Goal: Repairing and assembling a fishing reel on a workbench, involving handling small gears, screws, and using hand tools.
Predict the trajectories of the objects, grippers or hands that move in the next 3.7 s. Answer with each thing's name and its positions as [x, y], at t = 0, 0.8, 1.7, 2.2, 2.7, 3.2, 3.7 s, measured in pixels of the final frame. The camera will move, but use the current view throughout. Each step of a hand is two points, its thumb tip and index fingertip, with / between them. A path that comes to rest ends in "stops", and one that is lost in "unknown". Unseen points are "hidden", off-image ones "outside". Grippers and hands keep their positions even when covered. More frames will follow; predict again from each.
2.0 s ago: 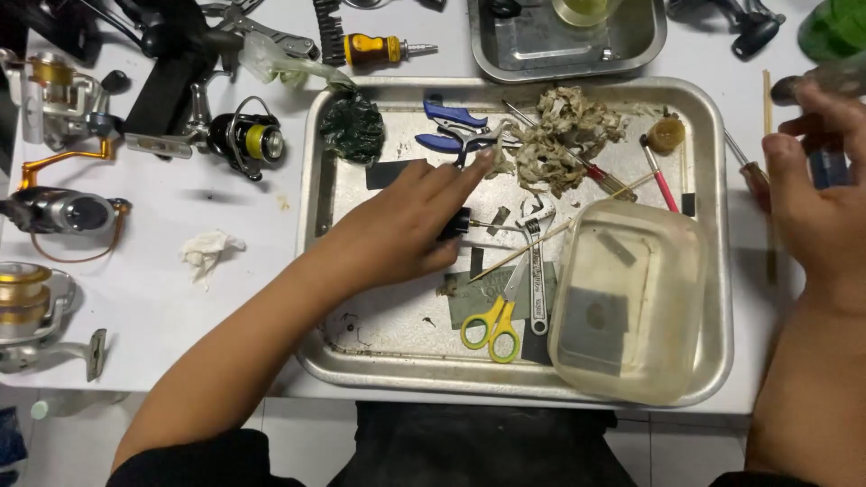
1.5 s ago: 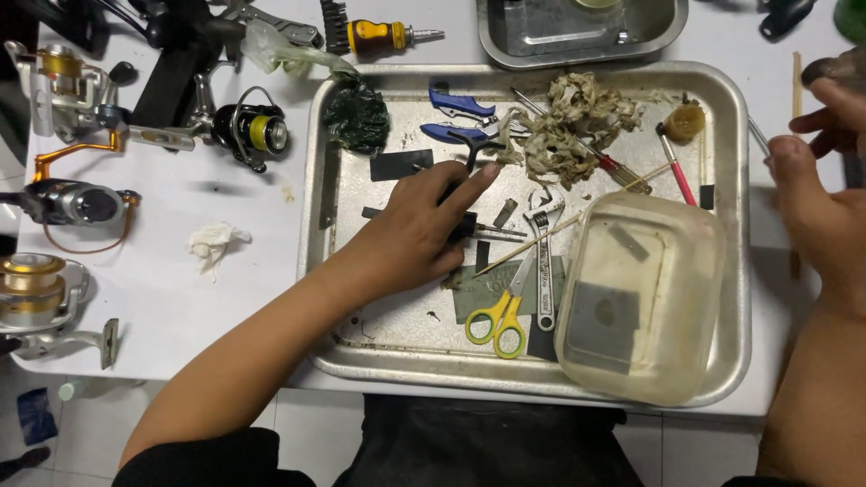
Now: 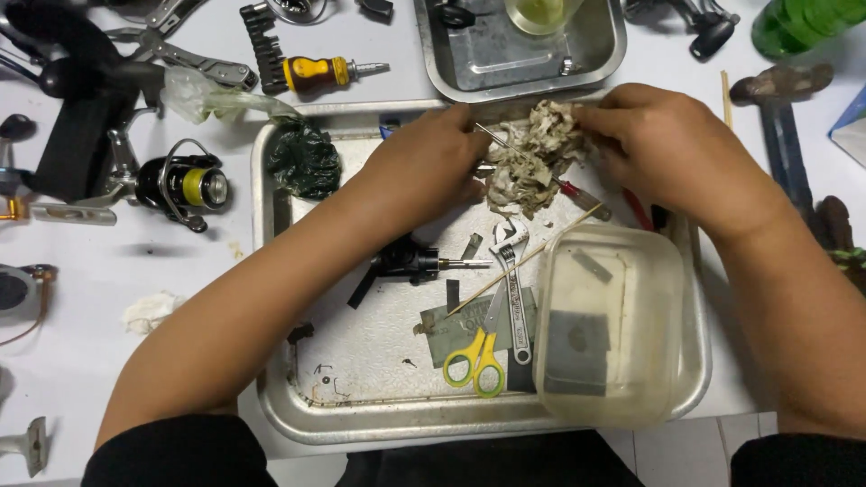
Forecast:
black fishing reel body with shaft: [406, 257] [406, 257] [406, 257] [406, 257] [427, 236] [418, 231] [412, 228]
left hand: [474, 190]/[469, 163] [461, 177]/[491, 166] [490, 182]/[497, 187] [425, 209]/[431, 193] [459, 269]/[444, 246] [439, 256]/[439, 269] [435, 247]/[431, 269]
right hand: [608, 153]/[565, 110] [663, 154]/[666, 115] [672, 167]/[676, 126] [656, 169]/[663, 129] [654, 171]/[656, 138] [655, 182]/[656, 149] [654, 181]/[655, 149]

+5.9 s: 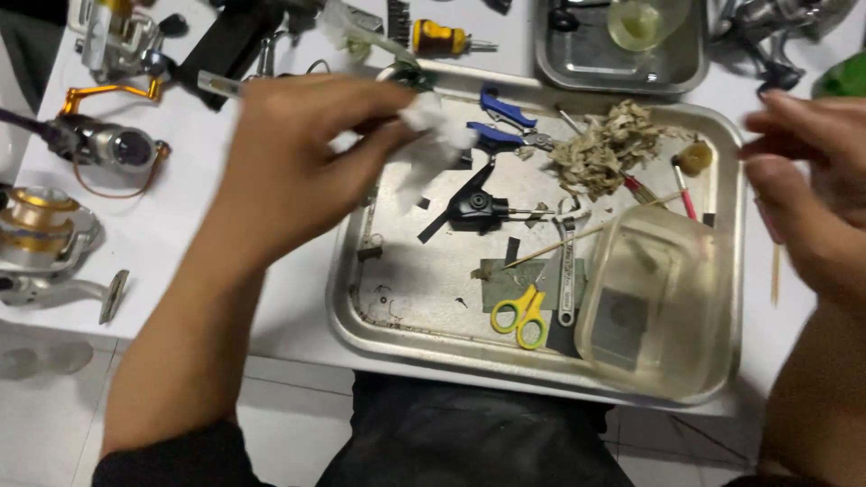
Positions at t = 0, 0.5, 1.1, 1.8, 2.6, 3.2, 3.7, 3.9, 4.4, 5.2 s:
black fishing reel body with shaft: [475, 207] [475, 207] [475, 207] [485, 204] [252, 143] [387, 126] [486, 137] [484, 145] [473, 156] [475, 157]
crumpled white tissue: [433, 138] [647, 119] [686, 113] hidden [337, 202] [325, 193] [316, 187] stops
left hand: [415, 124]/[414, 114] [647, 98]/[665, 84] [525, 131]/[539, 113] [484, 230]/[486, 198] [248, 153]/[256, 116] [390, 154]/[394, 108] [492, 161]/[494, 128] [488, 169]/[494, 136] [484, 178]/[491, 144] [487, 179]/[494, 144]
right hand: [764, 169]/[776, 99] [662, 119]/[675, 100] [678, 128]/[702, 102] unknown

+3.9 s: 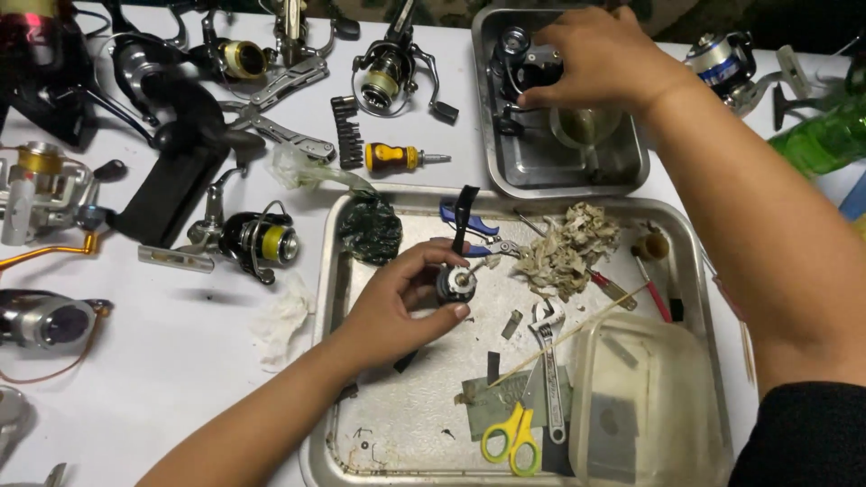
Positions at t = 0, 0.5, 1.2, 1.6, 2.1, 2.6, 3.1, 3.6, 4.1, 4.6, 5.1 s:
black reel rotor with wire bail: [539, 68] [539, 68] [534, 78] [534, 77] [616, 45] [688, 226] [674, 269] [654, 285] [673, 277] [667, 267] [666, 271]
left hand: [463, 308]/[465, 271] [460, 310]/[462, 270] [463, 311]/[466, 271] [461, 310]/[464, 270] [463, 314]/[465, 273] [468, 319]/[468, 277] [467, 320]/[469, 278] [465, 324]/[469, 279] [467, 314]/[472, 257] [462, 317]/[468, 264] [493, 305]/[500, 245]
right hand: [525, 95]/[535, 38] [552, 63]/[570, 21] [527, 105]/[525, 58] [527, 98]/[524, 62] [630, 58]/[634, 25] [735, 231]/[673, 203] [719, 277]/[648, 238] [693, 288]/[634, 257] [706, 292]/[669, 257] [696, 282]/[657, 244] [703, 290]/[669, 250]

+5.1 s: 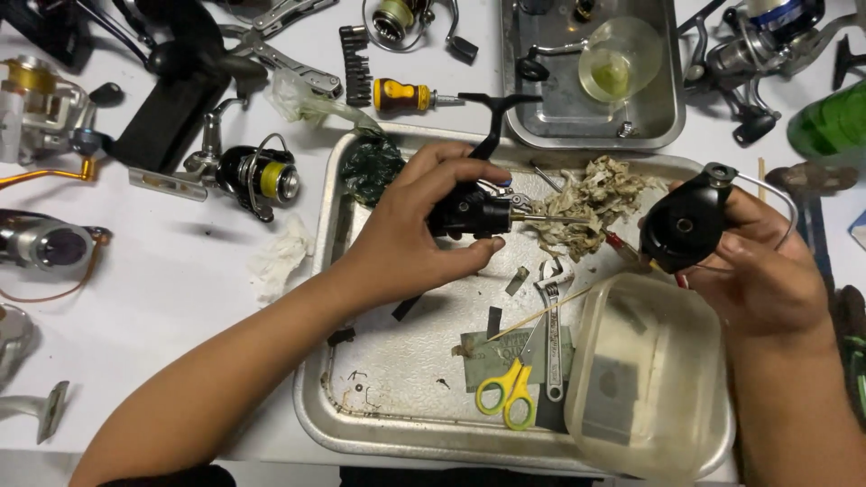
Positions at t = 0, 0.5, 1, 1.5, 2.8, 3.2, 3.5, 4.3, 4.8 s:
black fishing reel body with shaft: [470, 211] [509, 196] [492, 188] [493, 186] [494, 199] [489, 198] [483, 195] [497, 211] [489, 201]
black reel rotor with wire bail: [685, 225] [664, 208] [656, 210] [655, 202] [615, 202] [613, 199] [629, 202] [608, 209] [575, 201]
left hand: [492, 246]/[504, 180] [528, 230]/[542, 174] [519, 220]/[495, 109] [521, 221]/[488, 99] [516, 226]/[491, 116] [514, 223]/[489, 115] [512, 225]/[486, 114] [526, 242]/[506, 138] [518, 236]/[496, 121]
right hand: [723, 244]/[691, 202] [690, 235]/[679, 192] [686, 229]/[668, 191] [684, 219]/[674, 185] [621, 236]/[639, 191] [626, 231]/[644, 183] [650, 228]/[643, 187] [629, 234]/[613, 188] [577, 237]/[589, 203]

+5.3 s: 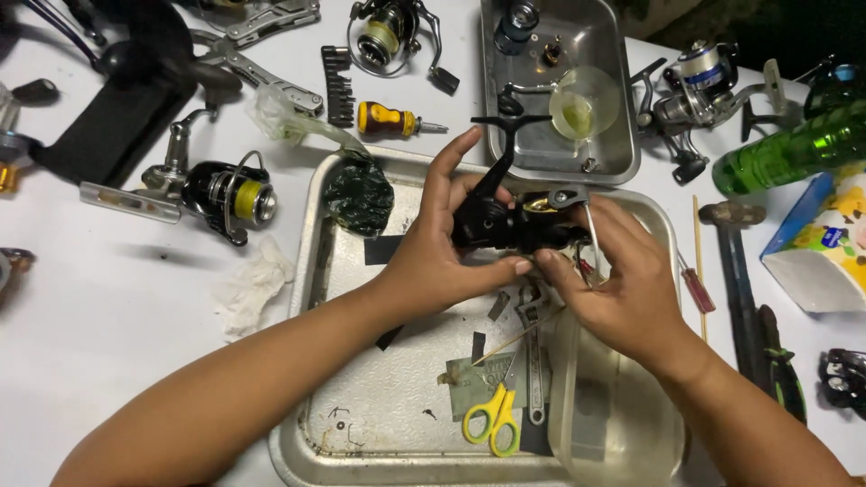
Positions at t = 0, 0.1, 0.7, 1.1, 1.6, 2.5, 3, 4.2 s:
black fishing reel body with shaft: [484, 222] [482, 220] [497, 222] [503, 232] [493, 227] [498, 236] [477, 230] [473, 223]
black reel rotor with wire bail: [547, 222] [539, 225] [537, 242] [535, 245] [536, 239] [539, 259] [526, 249] [512, 250]
left hand: [524, 265]/[475, 134] [522, 263]/[472, 134] [510, 249]/[497, 143] [524, 269]/[516, 158] [525, 268]/[505, 149] [513, 240]/[521, 204] [487, 219]/[502, 194] [473, 222]/[483, 193]
right hand: [539, 259]/[552, 215] [533, 271]/[547, 218] [571, 288]/[558, 217] [543, 284]/[551, 232] [538, 281]/[546, 227] [549, 261]/[546, 251] [541, 276]/[545, 214] [603, 243]/[592, 237]

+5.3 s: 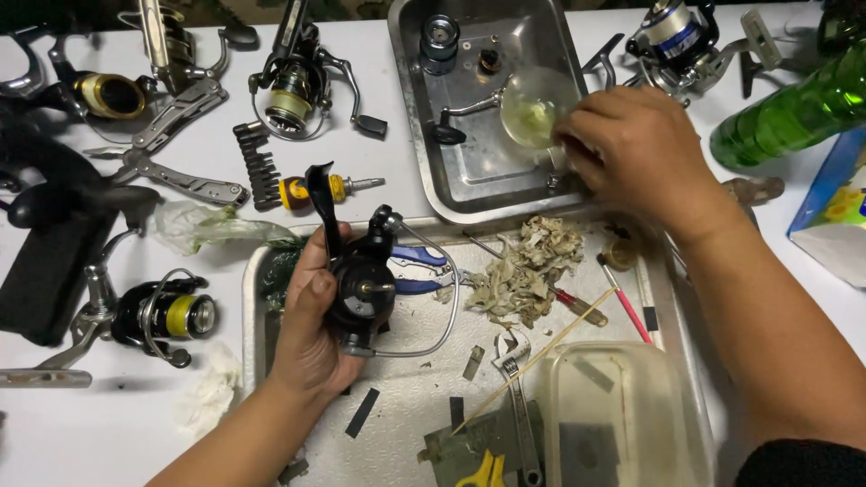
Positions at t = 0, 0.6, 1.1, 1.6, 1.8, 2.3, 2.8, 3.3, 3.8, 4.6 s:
black fishing reel body with shaft: [349, 287] [351, 291] [354, 289] [355, 290] [358, 292] [359, 293] [371, 285] [383, 299] [398, 311] [390, 317]
black reel rotor with wire bail: [367, 284] [369, 287] [372, 287] [371, 286] [375, 285] [377, 286] [392, 278] [415, 293] [428, 303] [426, 305]
small clear plastic cup of yellow oil: [540, 108] [571, 82] [505, 152] [505, 163] stops
small metal nut: hidden hidden hidden hidden hidden hidden hidden [531, 237] [482, 302] hidden
left hand: [328, 278]/[345, 230] [330, 275]/[345, 232] [335, 274]/[345, 234] [332, 277]/[344, 236] [336, 274]/[343, 235] [337, 273]/[344, 235] [354, 274]/[359, 235] [381, 290]/[372, 249] [397, 306]/[390, 260] [389, 301]/[394, 260]
right hand: [569, 149]/[562, 129] [598, 122]/[603, 119] [541, 195]/[532, 176] [543, 84]/[549, 68] [527, 89]/[534, 68] [526, 77]/[537, 65] [594, 57]/[595, 51] [543, 250]/[532, 222] [494, 320]/[481, 278] [432, 362]/[406, 332]

